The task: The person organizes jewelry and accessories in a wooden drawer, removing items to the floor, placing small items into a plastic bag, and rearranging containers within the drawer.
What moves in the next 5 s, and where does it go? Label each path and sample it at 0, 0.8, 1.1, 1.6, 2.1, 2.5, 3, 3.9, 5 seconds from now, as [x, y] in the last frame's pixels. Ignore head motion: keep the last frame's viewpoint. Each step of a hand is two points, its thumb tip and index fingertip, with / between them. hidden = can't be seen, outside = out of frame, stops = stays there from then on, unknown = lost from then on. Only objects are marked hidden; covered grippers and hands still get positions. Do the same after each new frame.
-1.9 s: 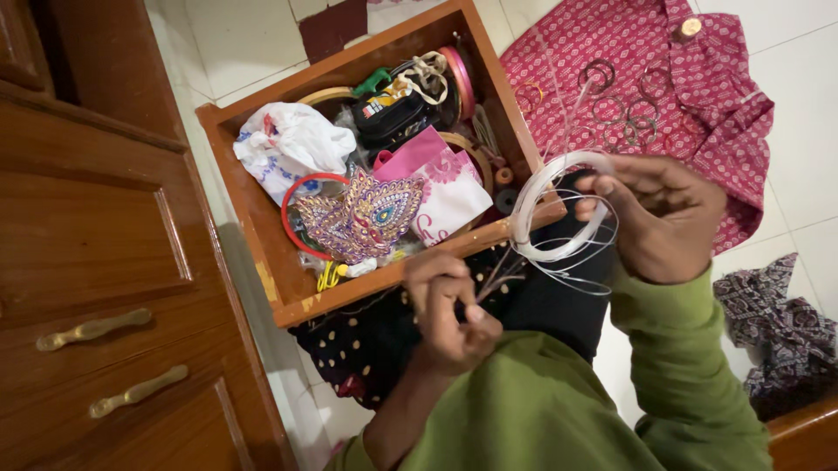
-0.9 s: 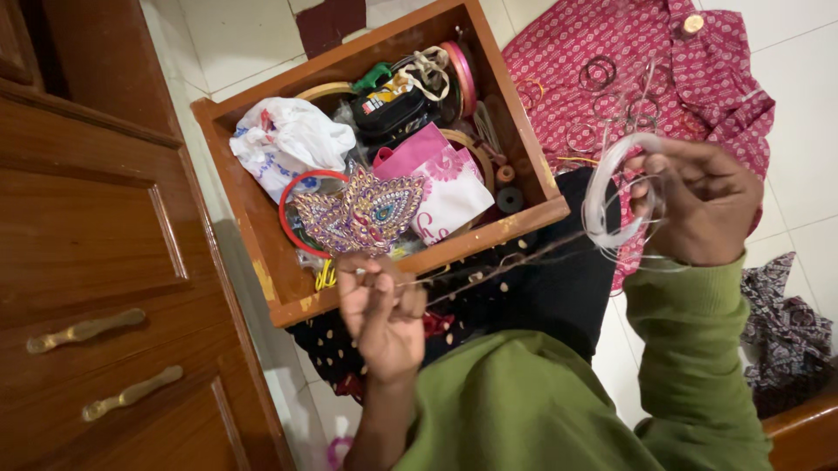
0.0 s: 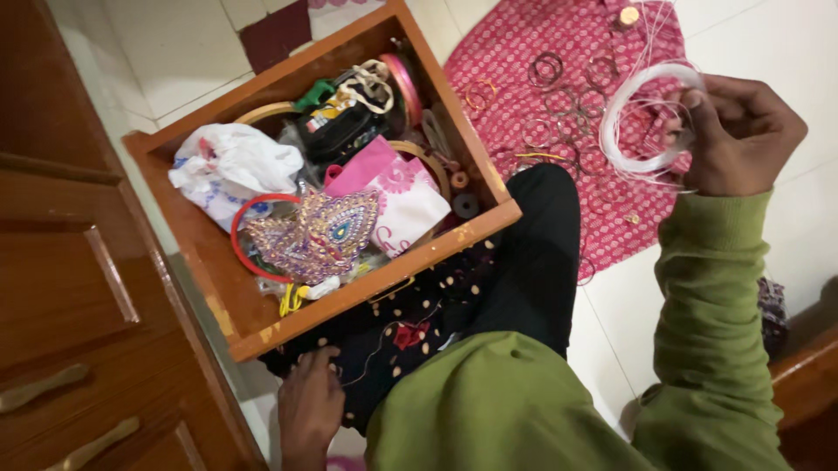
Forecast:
white wire coil: [652, 119] [421, 92] [346, 87] [374, 93] [379, 101] [366, 109] stops
left hand: [332, 374]/[334, 352] [349, 346]/[361, 372] [347, 339]/[361, 369] [345, 337]/[360, 367] [346, 336]/[359, 367] [344, 341]/[352, 372] [337, 346]/[345, 369] [326, 355]/[345, 378] [339, 346]/[351, 366]
right hand: [694, 86]/[699, 78] [403, 64]/[396, 59] [340, 91]/[307, 78] [364, 135]/[333, 125] [351, 99]/[339, 101] outside/[612, 5] [622, 151]/[616, 143] [607, 166]/[622, 139] [608, 159]/[612, 157]

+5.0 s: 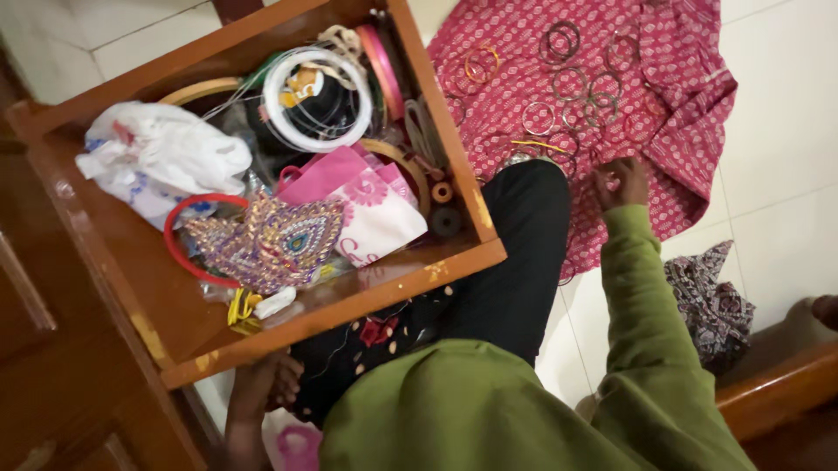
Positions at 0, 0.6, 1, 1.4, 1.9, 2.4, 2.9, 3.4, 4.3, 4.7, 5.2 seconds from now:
jeweled peacock applique: [268, 243] [268, 243] [268, 243] [268, 243] [268, 243] [268, 243] [268, 243] [245, 210] [247, 217] stops
dark red bangle: [585, 162] [577, 136] [577, 145] [609, 109] [376, 160] [204, 291] [224, 283] hidden hidden hidden hidden
thin metallic bangle: [538, 118] [538, 118] [538, 118] [538, 118] [538, 118] [538, 118] [538, 118] [538, 118] [538, 118] [537, 115] [568, 111]
left hand: [284, 343]/[296, 364] [283, 337]/[292, 360] [289, 335]/[301, 365] [288, 336]/[304, 366] [286, 338]/[303, 368] [267, 343]/[289, 372] [263, 348]/[287, 374] [267, 341]/[288, 372] [271, 341]/[293, 359] [274, 340]/[297, 361] [281, 337]/[297, 356]
right hand: [594, 170]/[599, 168] [599, 138]/[603, 136] [582, 144]/[587, 145] [621, 102]/[627, 97] [364, 195]/[362, 179] [189, 322]/[192, 315] [203, 309]/[215, 309] [178, 321]/[197, 304] [547, 133]/[548, 117] [523, 136]/[529, 122] [568, 86]/[575, 83]

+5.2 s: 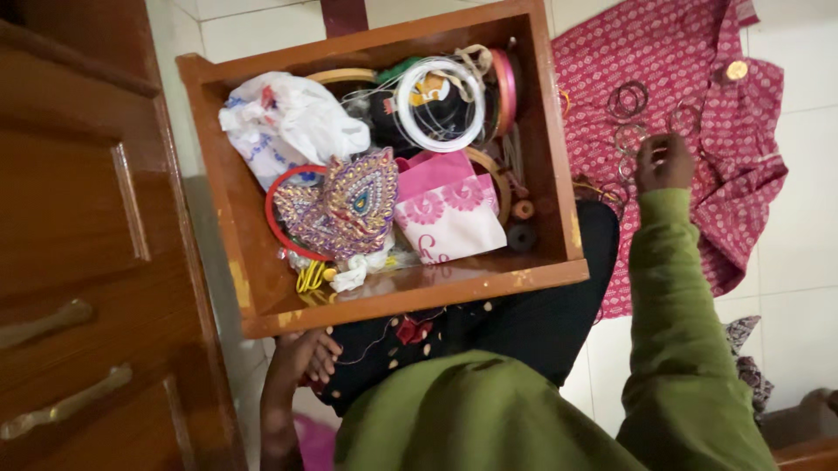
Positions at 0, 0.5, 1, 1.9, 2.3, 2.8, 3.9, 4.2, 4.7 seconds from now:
jeweled peacock applique: [343, 203] [343, 203] [343, 203] [344, 193] [348, 185] [321, 208] stops
thin metallic bangle: [635, 165] [601, 2] [273, 256] [283, 270] hidden hidden hidden hidden hidden
thin dark bangle: hidden hidden hidden hidden hidden hidden [609, 201] [605, 198] [613, 178]
left hand: [320, 322]/[330, 344] [328, 319]/[337, 332] [312, 323]/[326, 356] [306, 326]/[323, 359] [307, 326]/[325, 360] [314, 325]/[328, 358] [307, 322]/[322, 345] stops
right hand: [643, 142]/[650, 140] [614, 56]/[610, 49] [300, 276]/[295, 270] [279, 270]/[295, 278] [280, 263]/[304, 262] [320, 246]/[318, 241] [610, 194]/[618, 182] [606, 197]/[623, 200] [627, 177]/[631, 178]

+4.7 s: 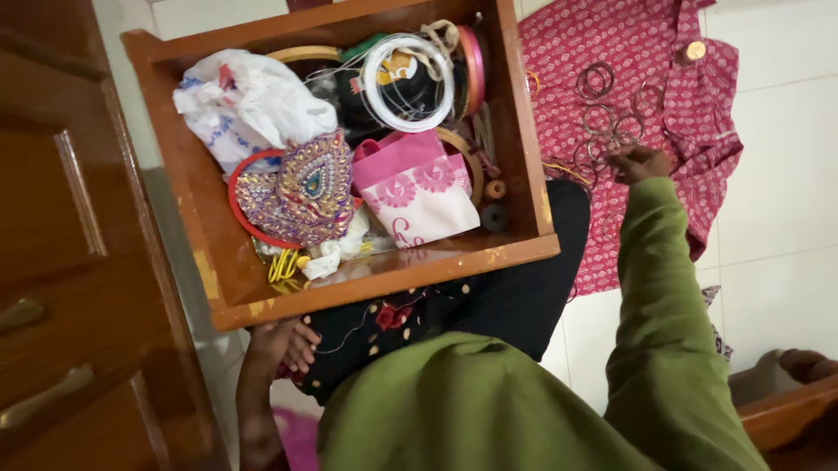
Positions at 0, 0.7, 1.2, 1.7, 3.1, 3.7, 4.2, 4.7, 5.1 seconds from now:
jeweled peacock applique: [301, 192] [301, 192] [301, 192] [299, 178] [309, 170] [288, 195] stops
thin dark bangle: [592, 156] [559, 4] [239, 251] [235, 261] hidden hidden hidden hidden hidden
left hand: [292, 308]/[307, 333] [301, 303]/[315, 333] [287, 309]/[305, 345] [286, 312]/[305, 347] [285, 313]/[302, 347] [349, 349]/[342, 352] [382, 282]/[375, 266] [371, 283]/[369, 267] [373, 285]/[369, 268]
right hand: [604, 155]/[609, 156] [584, 60]/[584, 68] [273, 256]/[268, 250] [250, 264]/[264, 270] [249, 258]/[275, 246] [587, 127]/[580, 139] [621, 179]/[622, 173] [594, 187]/[598, 188] [596, 190]/[601, 192]

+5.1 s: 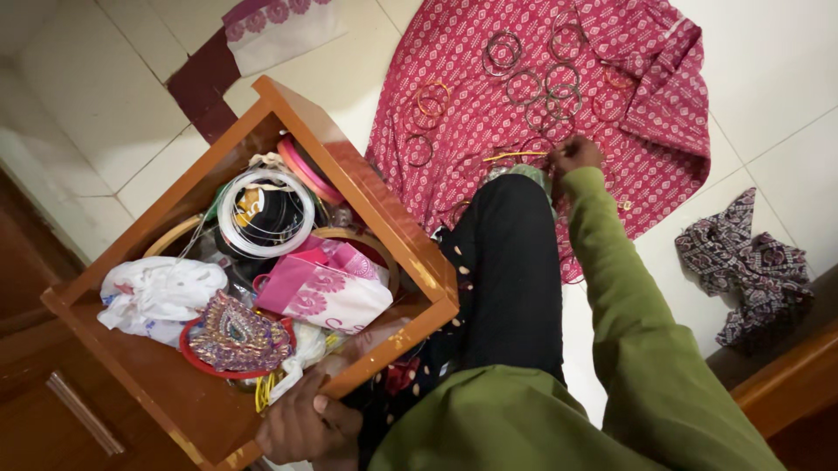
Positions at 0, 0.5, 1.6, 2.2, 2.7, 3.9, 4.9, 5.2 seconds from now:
wooden drawer: [251, 279] [247, 280] [274, 281] [234, 317] [214, 333] [205, 336] stops
jeweled peacock applique: [237, 335] [237, 335] [237, 335] [237, 335] [237, 335] [230, 323] [247, 305] [245, 306]
dark maroon bangle: [559, 131] [584, 139] [327, 195] [195, 422] [192, 415] [210, 391] hidden hidden
left hand: [311, 390]/[313, 369] [311, 391]/[312, 369] [218, 465]/[199, 454] outside/[180, 456] outside/[170, 463] outside/[172, 461] outside/[173, 464] outside/[172, 463]
right hand: [550, 148]/[556, 147] [595, 147]/[601, 145] [348, 194]/[365, 196] [209, 413]/[200, 402] [212, 412]/[204, 402] [234, 390]/[223, 386] [245, 390]/[236, 372] [240, 391]/[233, 372]

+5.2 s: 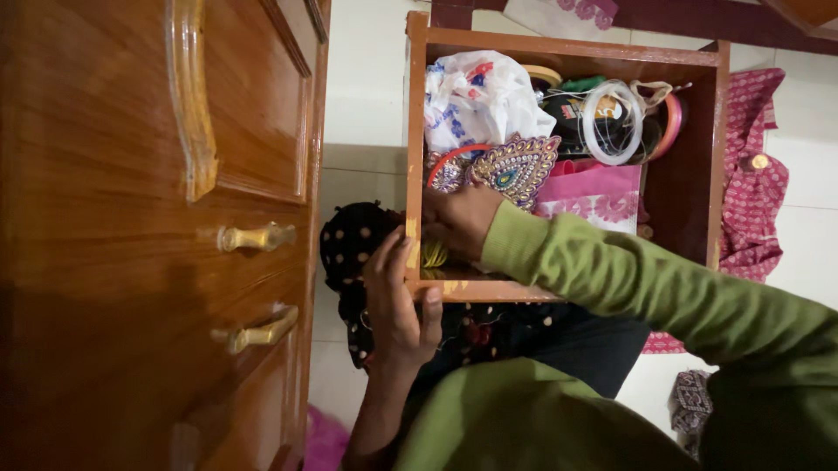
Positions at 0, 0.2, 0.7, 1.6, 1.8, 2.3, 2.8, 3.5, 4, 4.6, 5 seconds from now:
wooden drawer: [567, 166] [570, 169] [581, 174] [506, 167] [512, 165] [505, 166] [510, 169] [552, 188] [562, 185] [555, 187] [553, 187]
jeweled peacock applique: [501, 170] [505, 168] [484, 192] stops
thin green bangle: hidden hidden hidden hidden [661, 310] [659, 308] [701, 287] [769, 140] [436, 228] [418, 235] [415, 235]
left hand: [436, 287]/[405, 237] [437, 286]/[406, 236] [434, 284]/[405, 237] [406, 285]/[377, 246] [426, 288]/[390, 248] [410, 290]/[375, 248] [399, 288]/[364, 249] [410, 288]/[380, 247] [410, 289]/[384, 244] [410, 292]/[384, 246] [408, 297]/[383, 248]
right hand: [427, 230]/[429, 211] [431, 227]/[428, 206] [502, 195]/[503, 181] [703, 283]/[704, 286] [678, 298]/[684, 302] [672, 309]/[675, 315] [698, 294]/[705, 292] [816, 128]/[835, 133] [489, 248]/[471, 235] [448, 253]/[439, 242] [450, 256]/[442, 246]

